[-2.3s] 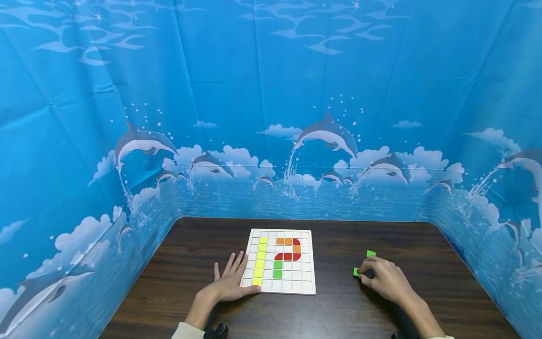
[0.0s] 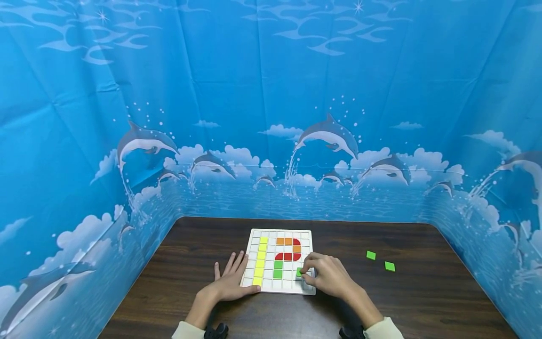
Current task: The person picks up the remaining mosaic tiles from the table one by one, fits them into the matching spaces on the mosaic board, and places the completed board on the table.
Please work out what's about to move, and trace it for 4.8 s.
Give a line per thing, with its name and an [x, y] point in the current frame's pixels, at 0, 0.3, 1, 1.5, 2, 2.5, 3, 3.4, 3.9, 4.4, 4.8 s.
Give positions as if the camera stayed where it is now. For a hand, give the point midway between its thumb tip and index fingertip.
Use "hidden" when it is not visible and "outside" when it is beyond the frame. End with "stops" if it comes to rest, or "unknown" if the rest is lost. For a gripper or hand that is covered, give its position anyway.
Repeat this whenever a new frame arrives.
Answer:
green square tile: [301, 273] [294, 275] [282, 277] [277, 280] stops
right hand: [296, 277] [289, 279] [277, 282] [273, 284] [273, 287] [273, 289] [273, 291] [275, 292] [284, 287] [305, 275] [329, 267]

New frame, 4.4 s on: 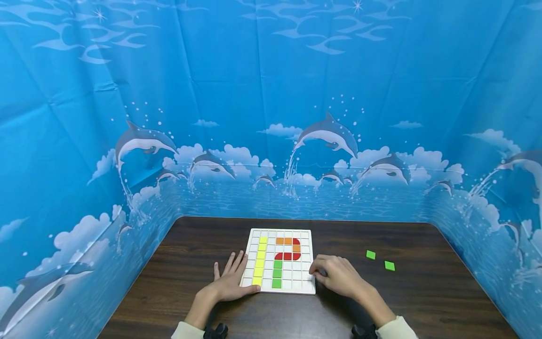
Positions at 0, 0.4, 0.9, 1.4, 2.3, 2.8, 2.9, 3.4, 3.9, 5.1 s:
green square tile: [371, 254] [371, 254] [371, 254] [371, 255] [370, 256] [370, 255] [370, 255] [370, 255] [367, 256] [341, 258]
right hand: [305, 275] [329, 267] [348, 262] [361, 258] [365, 260] [366, 261] [366, 261] [366, 261] [362, 261] [336, 263]

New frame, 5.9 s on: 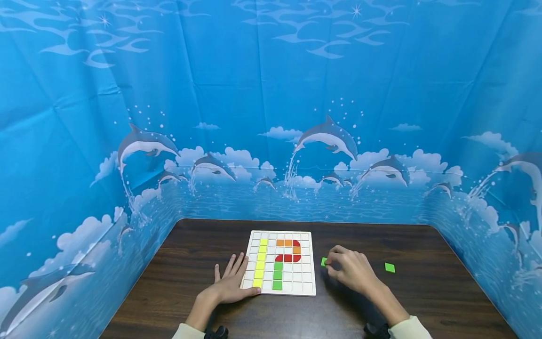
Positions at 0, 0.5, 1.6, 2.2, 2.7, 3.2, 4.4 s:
green square tile: [325, 262] [314, 267] [296, 274] [289, 283] stops
right hand: [321, 268] [310, 272] [291, 279] [283, 286] [282, 288] [282, 291] [303, 283]

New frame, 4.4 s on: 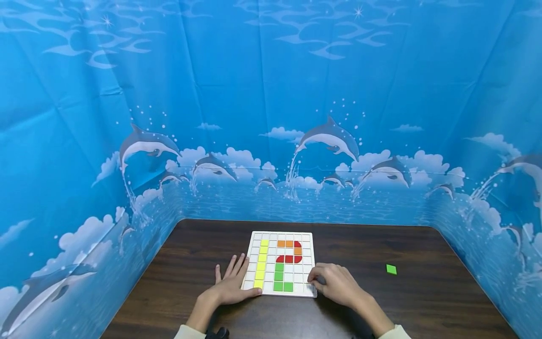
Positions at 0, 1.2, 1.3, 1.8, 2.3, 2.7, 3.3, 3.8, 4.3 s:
green square tile: [391, 269] [391, 269] [391, 269] [392, 271] [390, 270] [389, 271] [383, 270] [371, 268] [357, 267]
right hand: [304, 284] [375, 273] [376, 272] [382, 276] [385, 275] [385, 275] [379, 275] [367, 275] [353, 273]

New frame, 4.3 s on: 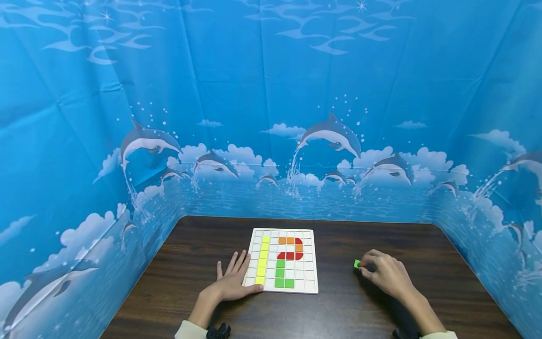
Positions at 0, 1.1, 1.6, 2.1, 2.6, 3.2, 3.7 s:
green square tile: [358, 265] [333, 268] [320, 272] [310, 275] [302, 279] [300, 283] [299, 283]
right hand: [354, 271] [328, 274] [316, 277] [305, 281] [297, 284] [294, 288] [294, 290]

